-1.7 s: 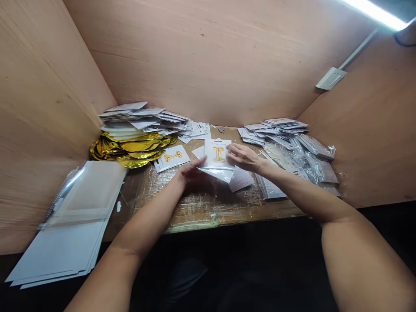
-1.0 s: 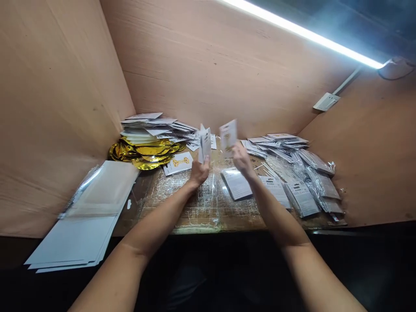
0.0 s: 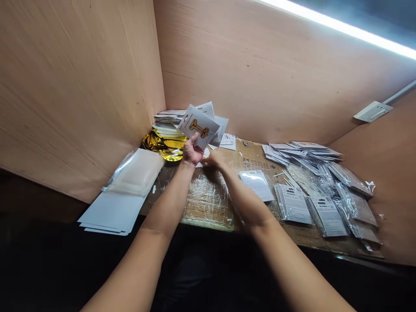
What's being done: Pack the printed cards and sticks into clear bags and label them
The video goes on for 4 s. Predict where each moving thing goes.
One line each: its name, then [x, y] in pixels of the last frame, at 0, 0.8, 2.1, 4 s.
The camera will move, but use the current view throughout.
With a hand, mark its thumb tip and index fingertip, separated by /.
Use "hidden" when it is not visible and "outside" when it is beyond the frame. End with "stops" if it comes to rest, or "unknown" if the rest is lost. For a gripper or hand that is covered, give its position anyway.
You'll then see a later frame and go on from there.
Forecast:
stack of printed cards with gold letter: [202, 127] [227, 141] [244, 164] [208, 142]
left hand: [196, 133]/[197, 126] [228, 151]/[224, 143] [245, 166]/[242, 159] [211, 142]/[207, 141]
right hand: [197, 161]/[204, 156] [233, 151]/[239, 146] [249, 159]/[253, 154] unknown

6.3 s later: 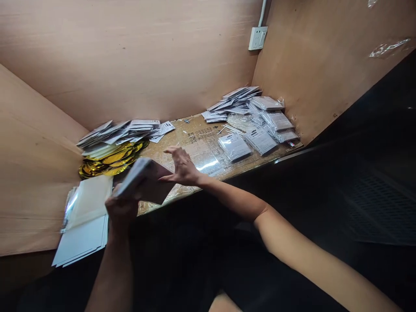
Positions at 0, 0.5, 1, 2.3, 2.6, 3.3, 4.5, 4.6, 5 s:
stack of printed cards with gold letter: [146, 180] [152, 190] [241, 185] [232, 220] [234, 218] [227, 199] [189, 159] [189, 164] [188, 160]
clear plastic bag: hidden [193, 169] [201, 166] [214, 178] [218, 178] [213, 170] [191, 160] stops
right hand: [156, 183]/[156, 166] [163, 201]/[163, 184] [244, 183]/[242, 182] [237, 212]/[227, 213] [236, 210]/[228, 213] [231, 194]/[231, 185] [197, 162]/[200, 149] unknown

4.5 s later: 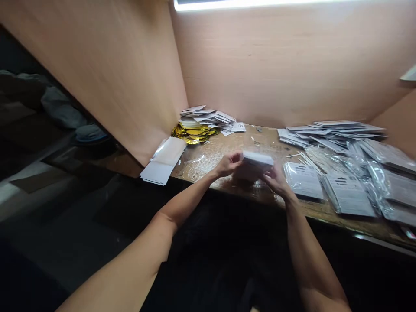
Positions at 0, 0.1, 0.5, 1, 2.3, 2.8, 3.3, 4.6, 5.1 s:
stack of printed cards with gold letter: [254, 166] [252, 170] [249, 166] [245, 166] [254, 167] [255, 166] [250, 175] [250, 177] [240, 170]
clear plastic bag: [254, 167] [251, 172] [249, 168] [245, 167] [252, 171] [253, 170] [248, 181] [250, 177] [240, 170]
left hand: [248, 164]/[247, 161] [245, 167]/[241, 165] [240, 169]/[239, 160] [240, 176]/[236, 166] [257, 179]/[263, 166] [257, 177]/[264, 164] [245, 193]/[258, 180] [243, 175]/[233, 179] [223, 159]/[226, 164]

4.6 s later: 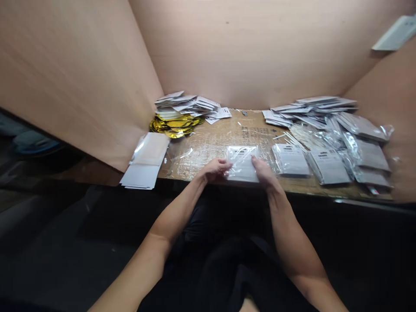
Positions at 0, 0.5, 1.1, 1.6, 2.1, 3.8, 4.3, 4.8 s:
stack of printed cards with gold letter: [242, 163] [234, 158] [154, 137] stops
clear plastic bag: [242, 163] [234, 158] [154, 137] stops
loose pile of printed cards: [311, 110] [311, 110] [311, 110] [311, 110] [297, 106] [251, 104] [257, 104] [250, 108]
left hand: [235, 164]/[226, 168] [213, 150]/[216, 154] [193, 130]/[186, 129] [239, 127]/[237, 132] [242, 130]/[240, 135] stops
right hand: [250, 153]/[246, 164] [243, 159]/[240, 165] [280, 165]/[279, 170] [324, 105]/[332, 95] [308, 111]/[305, 100] [313, 113]/[313, 110] [295, 101]/[300, 94] unknown

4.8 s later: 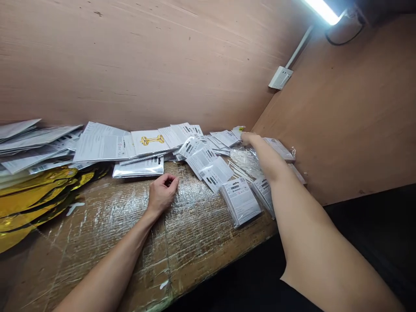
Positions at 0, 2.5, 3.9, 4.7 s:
left hand: [178, 179]/[177, 184] [180, 180]/[179, 185] [145, 167]/[144, 171] [122, 178]/[141, 183]

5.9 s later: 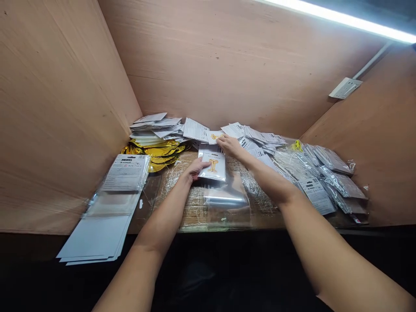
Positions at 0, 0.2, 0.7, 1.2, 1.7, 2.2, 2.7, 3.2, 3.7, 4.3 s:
small stack of printed cards with gold letter: [212, 164] [213, 166] [214, 176] [234, 168] [229, 184] [189, 200] [205, 208] [275, 205] [251, 196] [243, 196]
bagged pack of printed cards: [284, 192] [284, 192] [284, 192] [284, 192] [284, 192] [284, 192] [284, 192] [284, 192] [284, 191] [316, 160]
left hand: [214, 163]/[213, 159] [213, 155]/[215, 158] [214, 170]/[218, 166] [230, 164]/[224, 159] [226, 179]/[227, 174] [181, 196]/[183, 187] [201, 201]/[196, 190] [273, 216]/[260, 195] [254, 193]/[243, 183] [245, 191]/[238, 184]
right hand: [220, 144]/[218, 143] [231, 164]/[226, 162] [233, 134]/[233, 134] [238, 178]/[242, 182] [234, 157]/[235, 161] [210, 172]/[213, 164] [217, 160]/[221, 159] [280, 215]/[275, 194] [272, 195]/[285, 182] [360, 140]/[349, 138]

